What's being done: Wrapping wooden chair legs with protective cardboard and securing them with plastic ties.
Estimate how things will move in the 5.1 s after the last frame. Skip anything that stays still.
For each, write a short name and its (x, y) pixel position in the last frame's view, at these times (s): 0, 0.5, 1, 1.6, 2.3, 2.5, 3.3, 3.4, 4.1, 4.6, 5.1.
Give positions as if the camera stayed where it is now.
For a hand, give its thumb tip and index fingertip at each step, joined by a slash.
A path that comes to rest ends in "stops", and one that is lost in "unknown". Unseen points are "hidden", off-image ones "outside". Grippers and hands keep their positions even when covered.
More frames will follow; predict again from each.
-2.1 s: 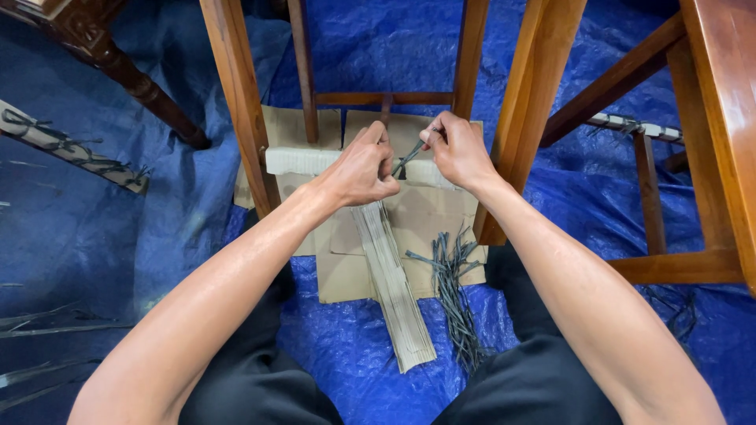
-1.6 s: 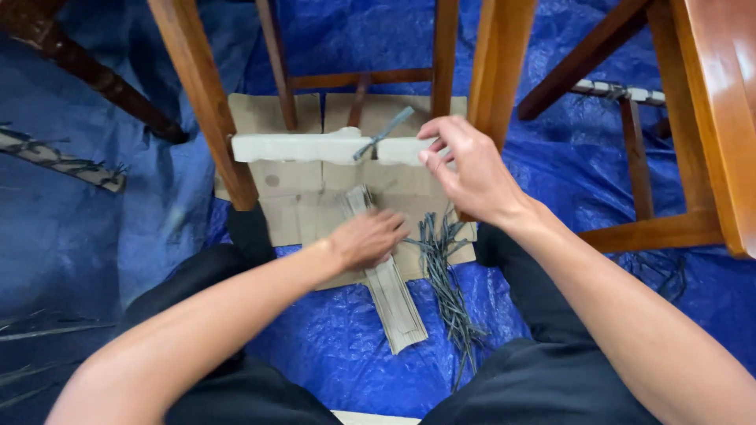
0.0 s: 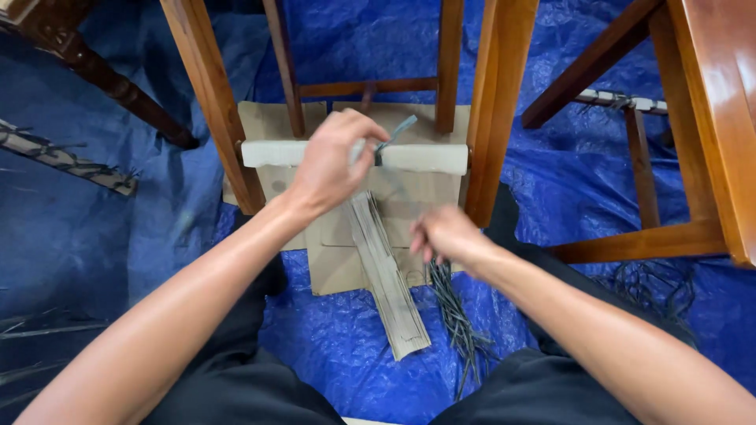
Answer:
dark grey plastic tie: (397, 189) (418, 205) (427, 176) (414, 158) (407, 167) (412, 162) (418, 158) (417, 155) (408, 160) (413, 167) (416, 169)
left hand: (371, 148)/(379, 141) (405, 170)/(405, 149) (429, 143)/(410, 145) (415, 136)/(409, 137) (404, 160)/(401, 154) (400, 170)/(403, 159) (412, 174)/(408, 164) (411, 171)/(408, 163) (410, 159)/(399, 149) (410, 170)/(399, 173) (410, 183)/(408, 190)
right hand: (423, 219)/(413, 233) (411, 175)/(401, 172) (414, 166)/(400, 174) (410, 169)/(393, 184) (415, 185)/(416, 195) (420, 155)/(425, 171) (424, 111)/(418, 121) (424, 113)/(424, 113) (409, 186)/(402, 183) (412, 197)/(410, 206) (414, 199)/(413, 198)

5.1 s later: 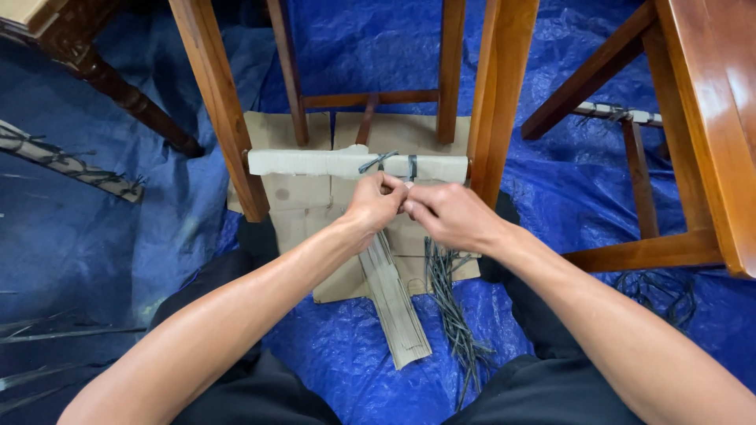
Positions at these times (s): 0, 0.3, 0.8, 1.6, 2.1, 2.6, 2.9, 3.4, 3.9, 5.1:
left hand: (407, 184)/(405, 191) (405, 177)/(398, 183) (392, 213)/(394, 213) (406, 151)/(398, 149) (394, 152)/(396, 163) (403, 166)/(398, 148) (395, 157)/(401, 150) (395, 174)/(392, 175) (400, 189)/(397, 191) (410, 163)/(404, 159)
right hand: (411, 200)/(409, 199) (412, 169)/(402, 158) (416, 129)/(417, 135) (404, 162)/(401, 163) (409, 148)/(410, 164) (414, 164)/(413, 161) (423, 156)/(416, 151) (423, 137)/(427, 137) (417, 133)/(427, 129) (422, 164)/(423, 161)

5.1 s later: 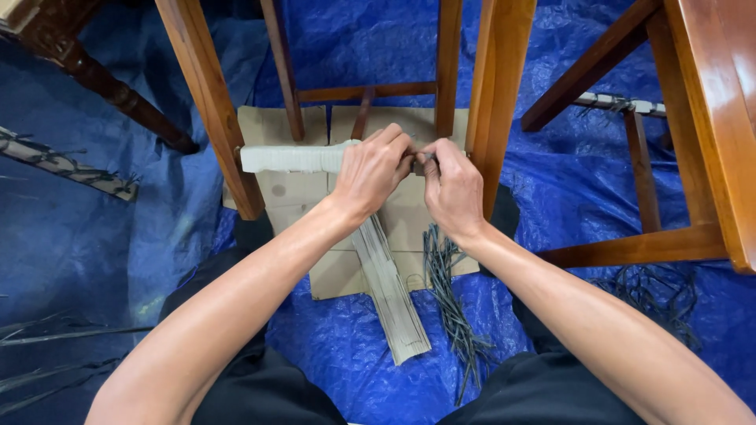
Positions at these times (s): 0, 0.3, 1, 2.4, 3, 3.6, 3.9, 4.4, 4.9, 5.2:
left hand: (411, 156)/(405, 152) (409, 157)/(401, 153) (407, 156)/(400, 153) (400, 164)/(397, 158) (395, 160)/(395, 154) (398, 160)/(394, 153) (399, 163)/(395, 152) (422, 256)/(426, 237) (435, 271)/(437, 260) (443, 276)/(436, 260)
right hand: (423, 157)/(424, 154) (421, 151)/(427, 155) (414, 157)/(413, 159) (411, 161)/(407, 163) (430, 153)/(431, 158) (427, 154)/(431, 157) (440, 149)/(442, 153) (482, 134)/(484, 141) (539, 157)/(545, 163) (546, 164)/(550, 171)

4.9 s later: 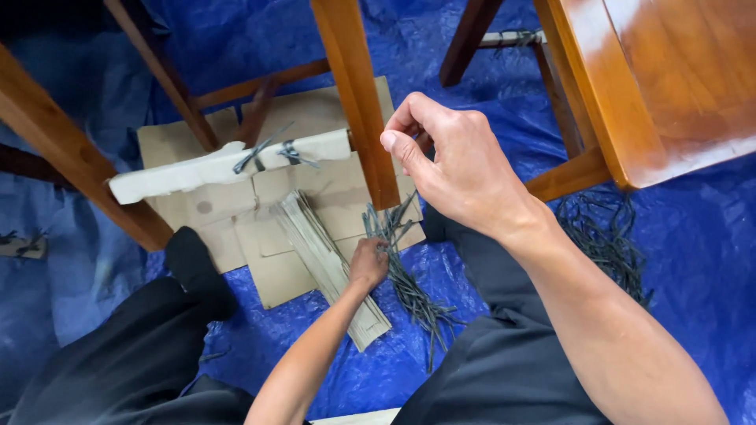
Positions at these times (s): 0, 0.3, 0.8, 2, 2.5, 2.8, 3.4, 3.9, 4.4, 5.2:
dark grey plastic tie: hidden hidden (379, 246) (347, 138) (324, 201) (353, 211) (346, 226) (337, 190) (332, 178) (321, 156)
left hand: (383, 254)/(384, 243) (393, 256)/(385, 242) (377, 248)/(375, 243) (359, 165)/(356, 159) (307, 139)/(300, 117) (334, 170)/(324, 140) (334, 171)/(324, 142) (332, 168)/(323, 137) (328, 133)/(323, 125) (310, 169)/(314, 156)
right hand: (385, 133)/(399, 137) (399, 138)/(409, 142) (411, 135)/(422, 140) (365, 143)/(356, 170) (346, 232)/(338, 244) (358, 209)/(349, 217) (343, 235)/(342, 242) (338, 173)/(327, 167) (335, 171)/(322, 168) (327, 119)/(321, 140)

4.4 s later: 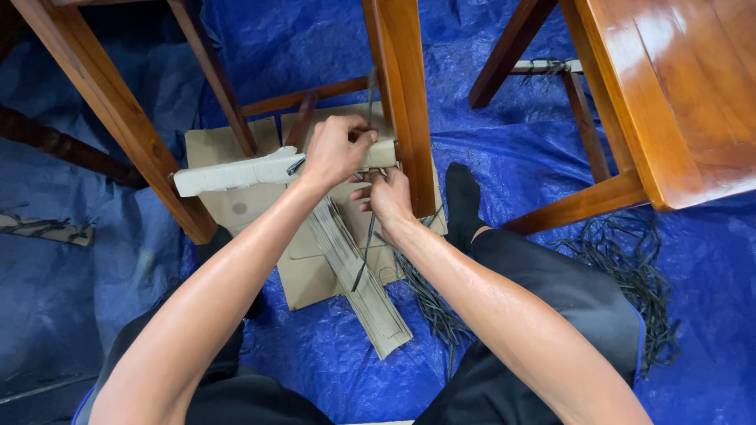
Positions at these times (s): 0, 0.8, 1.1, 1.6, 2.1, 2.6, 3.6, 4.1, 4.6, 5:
dark grey plastic tie: (371, 177) (366, 154) (373, 153) (367, 139) (370, 151) (369, 154) (369, 157) (377, 152) (369, 150) (368, 149)
left hand: (374, 134)/(368, 126) (357, 165)/(362, 153) (363, 167)/(365, 154) (368, 142)/(355, 139) (369, 132)/(357, 137) (366, 130)/(356, 137) (367, 125)/(355, 127) (373, 149)/(364, 141) (367, 145)/(370, 137) (363, 135)/(363, 128)
right hand: (373, 171)/(361, 168) (375, 120)/(367, 140) (372, 104)/(361, 117) (390, 160)/(387, 183) (373, 179)/(372, 173) (368, 175)/(360, 176) (378, 180)/(370, 186) (385, 151)/(389, 158) (386, 111)/(372, 120) (371, 139)/(365, 141)

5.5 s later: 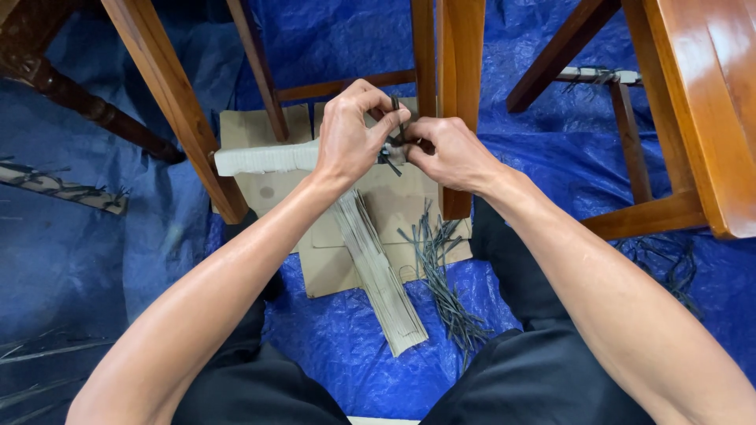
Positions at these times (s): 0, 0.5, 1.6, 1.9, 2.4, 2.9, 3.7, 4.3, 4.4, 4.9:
dark grey plastic tie: (399, 132) (409, 142) (412, 145) (410, 143) (412, 147) (407, 147) (408, 148) (401, 144) (399, 142) (405, 155)
left hand: (402, 114)/(394, 112) (398, 140)/(391, 145) (406, 147)/(407, 138) (408, 150)/(393, 144) (400, 172)/(390, 163) (395, 173)/(390, 165) (404, 136)/(394, 132) (385, 144)/(398, 115) (395, 148)/(404, 119) (396, 151)/(390, 129)
right hand: (406, 146)/(403, 143) (405, 135)/(417, 148) (418, 144)/(419, 134) (418, 135)/(417, 130) (415, 126)/(425, 123) (404, 130)/(411, 137) (408, 138)/(407, 139) (402, 139)/(410, 151) (401, 140)/(408, 148) (411, 150)/(411, 136)

